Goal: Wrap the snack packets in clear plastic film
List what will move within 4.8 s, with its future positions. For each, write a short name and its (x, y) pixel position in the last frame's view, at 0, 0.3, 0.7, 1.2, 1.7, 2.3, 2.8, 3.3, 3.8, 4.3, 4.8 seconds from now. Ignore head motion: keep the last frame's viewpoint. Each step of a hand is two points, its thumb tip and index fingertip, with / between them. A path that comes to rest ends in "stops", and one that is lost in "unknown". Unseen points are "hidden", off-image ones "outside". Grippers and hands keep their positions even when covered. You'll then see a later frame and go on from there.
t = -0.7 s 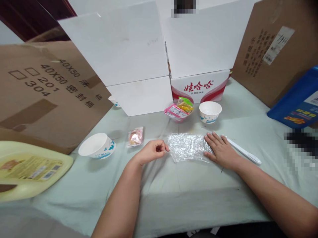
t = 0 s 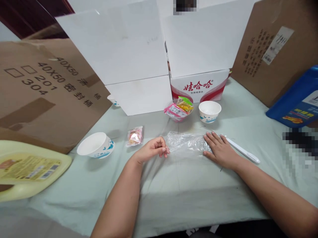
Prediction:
clear plastic film sheet: (187, 144) (185, 147) (185, 152) (192, 154) (191, 153) (189, 149) (190, 149) (194, 160) (207, 163) (205, 161) (204, 158)
left hand: (168, 149)/(163, 149) (165, 155)/(162, 151) (169, 156)/(172, 152) (173, 174)/(177, 167) (163, 161)/(167, 162) (165, 147)/(166, 146) (166, 143)/(166, 142) (177, 154)/(182, 148) (196, 176)/(208, 176) (193, 165)/(203, 164) (197, 175)/(204, 166)
right hand: (203, 151)/(203, 136) (203, 152)/(203, 137) (201, 157)/(199, 141) (210, 159)/(206, 152) (227, 171)/(221, 172) (217, 141)/(214, 143) (212, 144)/(212, 140) (220, 170)/(203, 162) (221, 143)/(205, 144) (207, 143)/(202, 141) (210, 148)/(206, 135)

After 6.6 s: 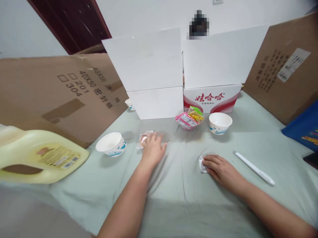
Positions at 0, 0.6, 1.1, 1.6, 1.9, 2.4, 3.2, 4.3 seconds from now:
clear plastic film sheet: (202, 164) (213, 134) hidden hidden hidden hidden hidden hidden
clear plastic film sheet: (144, 139) (191, 162) (198, 165) (197, 173) (193, 176) (203, 177) (203, 157) (199, 172)
small pink snack packet: (144, 139) (189, 159) (197, 165) (197, 172) (193, 176) (201, 177) (207, 155) (202, 156)
white utility knife: (254, 168) (254, 168) (254, 168) (225, 158) (197, 174) (250, 166) stops
left hand: (165, 143)/(163, 136) (182, 167)/(191, 157) (193, 179)/(199, 163) (190, 156)/(189, 154) (188, 156)/(190, 156) (198, 186)/(201, 170) (177, 150)/(179, 151) (197, 177)/(197, 150)
right hand: (209, 168)/(201, 164) (220, 138)/(212, 134) (231, 145)/(231, 140) (232, 161)/(226, 158) (209, 177)/(201, 175) (221, 163)/(219, 154) (236, 154)/(230, 149) (207, 164)/(203, 153)

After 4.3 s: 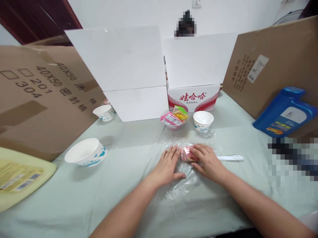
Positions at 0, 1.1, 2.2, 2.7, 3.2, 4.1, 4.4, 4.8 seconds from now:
clear plastic film sheet: (185, 171) (192, 153) (177, 160) (179, 163) (177, 158) stops
small pink snack packet: (188, 154) (182, 119) (164, 112) stops
left hand: (184, 176)/(183, 149) (185, 183)/(183, 157) (165, 178)/(167, 158) (160, 177)/(165, 162) (159, 190)/(162, 180) (156, 153)/(154, 143) (159, 153)/(154, 140) (156, 150)/(155, 143)
right hand: (192, 161)/(189, 151) (182, 125)/(178, 119) (198, 198)/(189, 180) (202, 175)/(196, 170) (199, 154)/(200, 154) (200, 155)/(198, 151) stops

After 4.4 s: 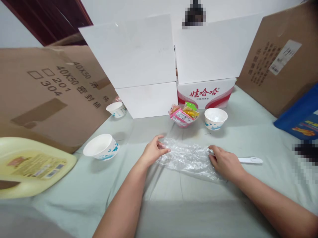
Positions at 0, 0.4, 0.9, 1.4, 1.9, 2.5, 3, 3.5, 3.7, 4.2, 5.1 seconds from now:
left hand: (169, 150)/(164, 138) (165, 147)/(165, 140) (163, 147)/(162, 140) (167, 149)/(164, 140) (162, 144)/(162, 143) (162, 143)/(168, 139) (162, 143)/(166, 138) (172, 161)/(173, 146) (169, 174)/(170, 166) (159, 166)/(161, 167) (172, 150)/(170, 146)
right hand: (212, 155)/(210, 149) (213, 155)/(211, 150) (216, 153)/(213, 147) (215, 154)/(213, 149) (214, 151)/(212, 147) (215, 151)/(212, 145) (216, 147)/(213, 145) (206, 168)/(202, 155) (213, 184)/(209, 177) (224, 175)/(220, 178) (209, 153)/(209, 149)

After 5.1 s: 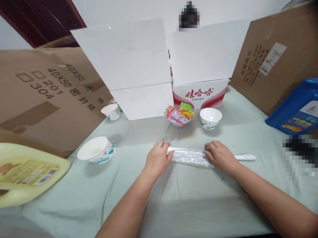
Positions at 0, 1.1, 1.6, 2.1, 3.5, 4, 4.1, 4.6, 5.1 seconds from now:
clear plastic film sheet: (189, 157) (210, 187) (209, 175) (208, 179) (195, 167) (196, 168) (198, 168) (195, 163) (192, 162)
left hand: (169, 150)/(167, 146) (195, 207)/(212, 202) (200, 213)/(216, 195) (198, 214)/(215, 191) (186, 171)/(192, 165) (188, 176)/(193, 166) (190, 179)/(195, 168) (188, 167)/(195, 165) (190, 172)/(193, 172)
right hand: (205, 152)/(205, 148) (224, 207)/(219, 218) (205, 149)/(203, 147) (202, 171)/(198, 164) (198, 190)/(196, 193) (202, 189)/(200, 193) (205, 187)/(202, 191) (199, 155)/(198, 156) (196, 164)/(192, 164)

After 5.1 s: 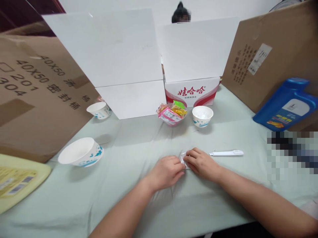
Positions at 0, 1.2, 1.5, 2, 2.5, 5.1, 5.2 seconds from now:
white tray of wrapped snacks: hidden (97, 101) (97, 101) (97, 101) hidden (101, 107) (99, 110)
left hand: (182, 171)/(185, 171) (177, 163)/(180, 157) (178, 163)/(180, 157) (100, 149)/(104, 143) (164, 127)/(165, 111) (105, 109)/(101, 108) (100, 111)/(97, 110)
right hand: (188, 162)/(185, 162) (195, 118)/(198, 119) (190, 121)/(191, 123) (148, 153)/(146, 155) (158, 157)/(157, 152) (139, 168)/(135, 171) (139, 167)/(134, 169)

